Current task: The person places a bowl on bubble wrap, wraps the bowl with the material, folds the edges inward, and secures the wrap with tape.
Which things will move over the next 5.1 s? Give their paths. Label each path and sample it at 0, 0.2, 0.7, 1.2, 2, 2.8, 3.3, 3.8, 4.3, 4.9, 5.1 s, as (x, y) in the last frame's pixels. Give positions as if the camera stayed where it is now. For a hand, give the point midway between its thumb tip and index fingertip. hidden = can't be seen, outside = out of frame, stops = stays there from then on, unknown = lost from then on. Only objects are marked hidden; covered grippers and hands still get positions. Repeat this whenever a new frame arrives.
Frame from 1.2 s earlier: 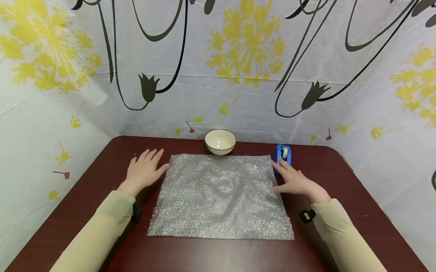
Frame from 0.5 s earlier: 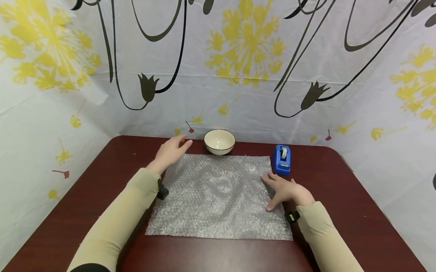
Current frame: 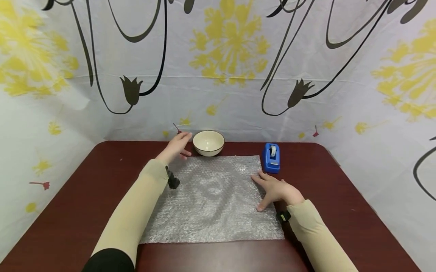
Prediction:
cream bowl with dark rim: (208, 143) (208, 143) (210, 144) (209, 143) (211, 139) (214, 166) (217, 177) stops
left hand: (194, 133) (195, 134) (201, 137) (202, 140) (204, 136) (206, 158) (209, 168) (209, 170) (197, 161) (195, 172) (195, 173)

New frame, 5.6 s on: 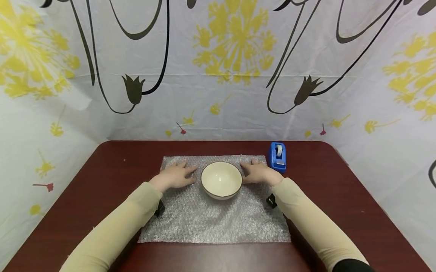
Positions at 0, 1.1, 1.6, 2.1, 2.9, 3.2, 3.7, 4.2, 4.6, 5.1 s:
cream bowl with dark rim: (221, 181) (223, 170) stops
bubble wrap sheet: (215, 199) (217, 188) stops
left hand: (200, 173) (203, 164) (208, 152) (212, 160) stops
right hand: (243, 171) (245, 162) (252, 154) (252, 153) (254, 147) (258, 145) (259, 150) (252, 149) (239, 154) (230, 173)

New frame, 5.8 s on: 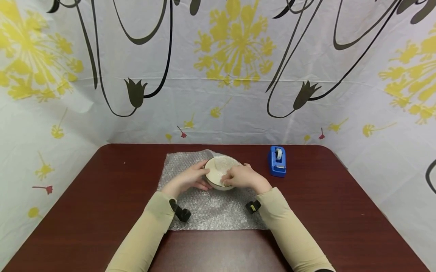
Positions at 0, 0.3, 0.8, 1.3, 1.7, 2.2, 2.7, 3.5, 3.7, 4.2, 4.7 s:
bubble wrap sheet: (217, 193) (217, 192) (217, 192) (216, 193) (215, 193) (216, 193) (216, 193) (206, 192) stops
left hand: (213, 165) (213, 164) (225, 174) (227, 180) (224, 182) (224, 183) (224, 183) (225, 182) stops
right hand: (226, 182) (225, 183) (225, 183) (226, 184) (245, 165) (266, 182) (262, 186) (247, 168) (245, 167) (241, 167) (241, 167)

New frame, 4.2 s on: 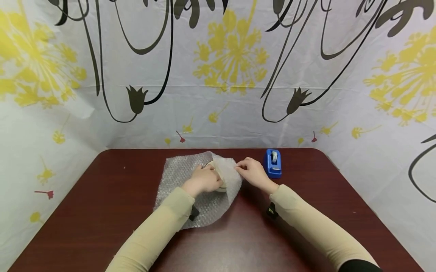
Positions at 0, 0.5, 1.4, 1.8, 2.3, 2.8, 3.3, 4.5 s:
bubble wrap sheet: (206, 193) (205, 192) (200, 184) (200, 184) (200, 185) (204, 191) (198, 191) (199, 190)
right hand: (238, 169) (238, 169) (237, 169) (242, 167) (238, 184) (237, 187) (236, 190) (236, 191)

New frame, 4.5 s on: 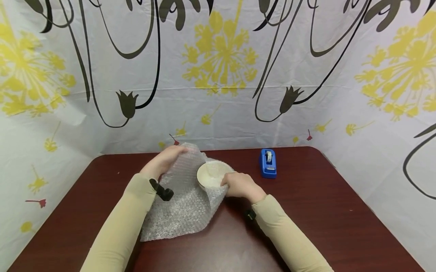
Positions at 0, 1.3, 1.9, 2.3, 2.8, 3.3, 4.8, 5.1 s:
bubble wrap sheet: (192, 193) (203, 197) (203, 196) (198, 197) (197, 197) (201, 194) (217, 179) (217, 177)
left hand: (193, 152) (224, 182) (221, 175) (198, 172) (198, 178) (208, 184) (218, 178) (218, 175)
right hand: (229, 193) (223, 185) (224, 195) (226, 196) (224, 196) (221, 196) (225, 187) (226, 188)

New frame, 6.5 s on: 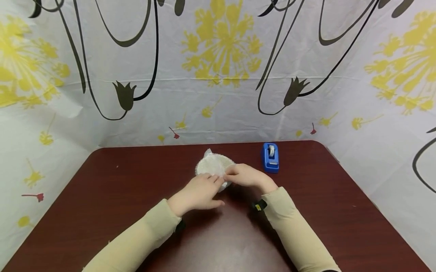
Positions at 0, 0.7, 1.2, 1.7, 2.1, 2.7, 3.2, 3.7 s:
right hand: (229, 179) (217, 172) (217, 172) (228, 160) (271, 148) (279, 162) (277, 159) (276, 159)

